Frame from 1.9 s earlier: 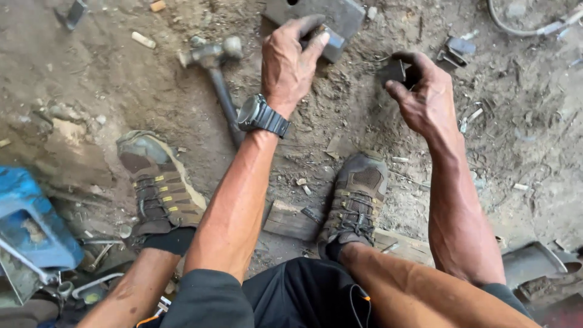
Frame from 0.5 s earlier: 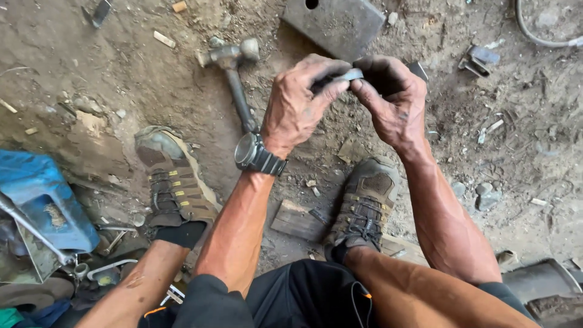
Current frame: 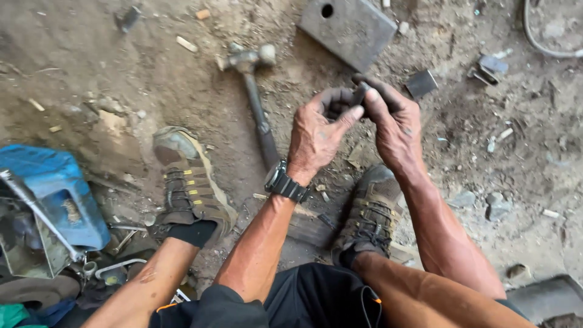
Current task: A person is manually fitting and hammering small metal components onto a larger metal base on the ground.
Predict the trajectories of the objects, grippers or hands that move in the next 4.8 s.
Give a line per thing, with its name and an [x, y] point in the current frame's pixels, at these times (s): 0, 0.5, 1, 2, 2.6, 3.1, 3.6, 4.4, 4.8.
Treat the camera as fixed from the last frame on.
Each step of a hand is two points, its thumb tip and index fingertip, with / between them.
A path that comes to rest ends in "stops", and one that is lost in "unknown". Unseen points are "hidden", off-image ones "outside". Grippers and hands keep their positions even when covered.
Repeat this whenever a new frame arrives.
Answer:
ball-peen hammer: [252, 89] [252, 89] [252, 89] [350, 61] [350, 63] [343, 55] [319, 68] [293, 115] [293, 115]
narrow U-shaped metal bracket: [361, 93] [403, 92] [458, 62] [388, 41] [392, 46] [388, 38] [377, 41] [483, 44] [493, 43]
open bent metal bracket: [128, 18] [128, 18] [128, 18] [128, 18] [128, 18] [128, 18] [128, 18] [128, 18] [111, 20]
left hand: [360, 106]/[352, 99] [268, 62]/[266, 58] [144, 34]/[95, 27] [341, 97]/[329, 65] [342, 87]/[331, 56] [336, 81]/[325, 53] [319, 91]/[315, 86] [181, 42]/[177, 43] [136, 27]/[105, 17]
right hand: [364, 88]/[353, 75] [412, 77]/[406, 64] [466, 72]/[457, 49] [376, 51]/[384, 35] [376, 50]/[384, 39] [375, 51]/[384, 40] [376, 54]/[387, 43] [445, 53]/[451, 51] unknown

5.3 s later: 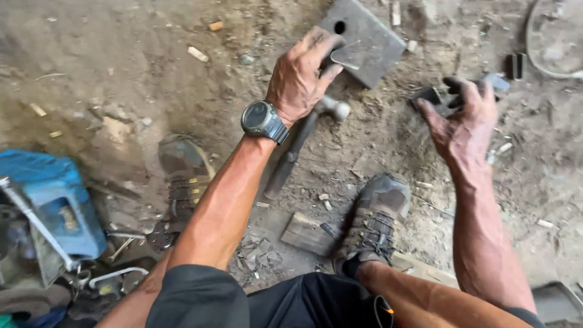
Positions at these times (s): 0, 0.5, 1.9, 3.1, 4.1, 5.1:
open bent metal bracket: [341, 57] [366, 69] [414, 100] [394, 85] [396, 62] [387, 43]
small dark steel plate: [425, 97] [425, 97] [408, 86] [400, 83] [402, 63] [397, 47]
left hand: [342, 63]/[340, 36] [365, 71]/[363, 55] [412, 109]/[402, 86] [387, 94]/[387, 82] [373, 75]/[387, 41] [374, 59]/[382, 34]
right hand: [421, 99]/[452, 75] [421, 101]/[451, 81] [412, 99]/[422, 84] [399, 85]/[406, 75] [399, 55]/[392, 77] [390, 50]/[394, 73]

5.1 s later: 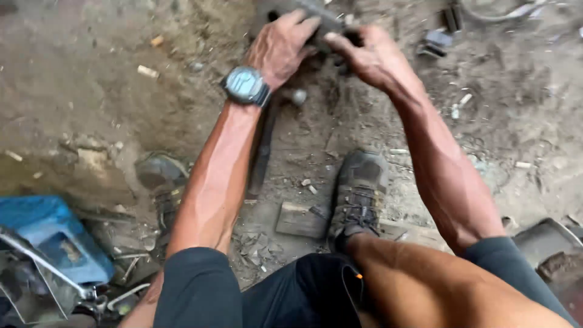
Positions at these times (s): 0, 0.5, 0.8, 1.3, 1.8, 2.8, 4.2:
ball-peen hammer: [269, 126] [269, 126] [269, 126] [267, 119] [283, 64] [290, 62] [325, 72]
open bent metal bracket: [321, 35] [322, 45] [318, 52] [313, 41] [316, 48] [313, 46] [337, 51]
small dark steel plate: [332, 36] [328, 46] [324, 49] [318, 38] [321, 45] [320, 43] hidden
left hand: [317, 50]/[318, 25] [313, 55]/[318, 28] [284, 91]/[266, 74] [282, 153]/[275, 151] [288, 106]/[287, 100] [288, 100]/[279, 99] [309, 100]/[293, 97]
right hand: [325, 40]/[337, 60] [327, 48]/[326, 53] [326, 50]/[331, 59] [318, 53]/[326, 29] [318, 55]/[329, 35] [317, 57]/[332, 17] [315, 57]/[337, 35]

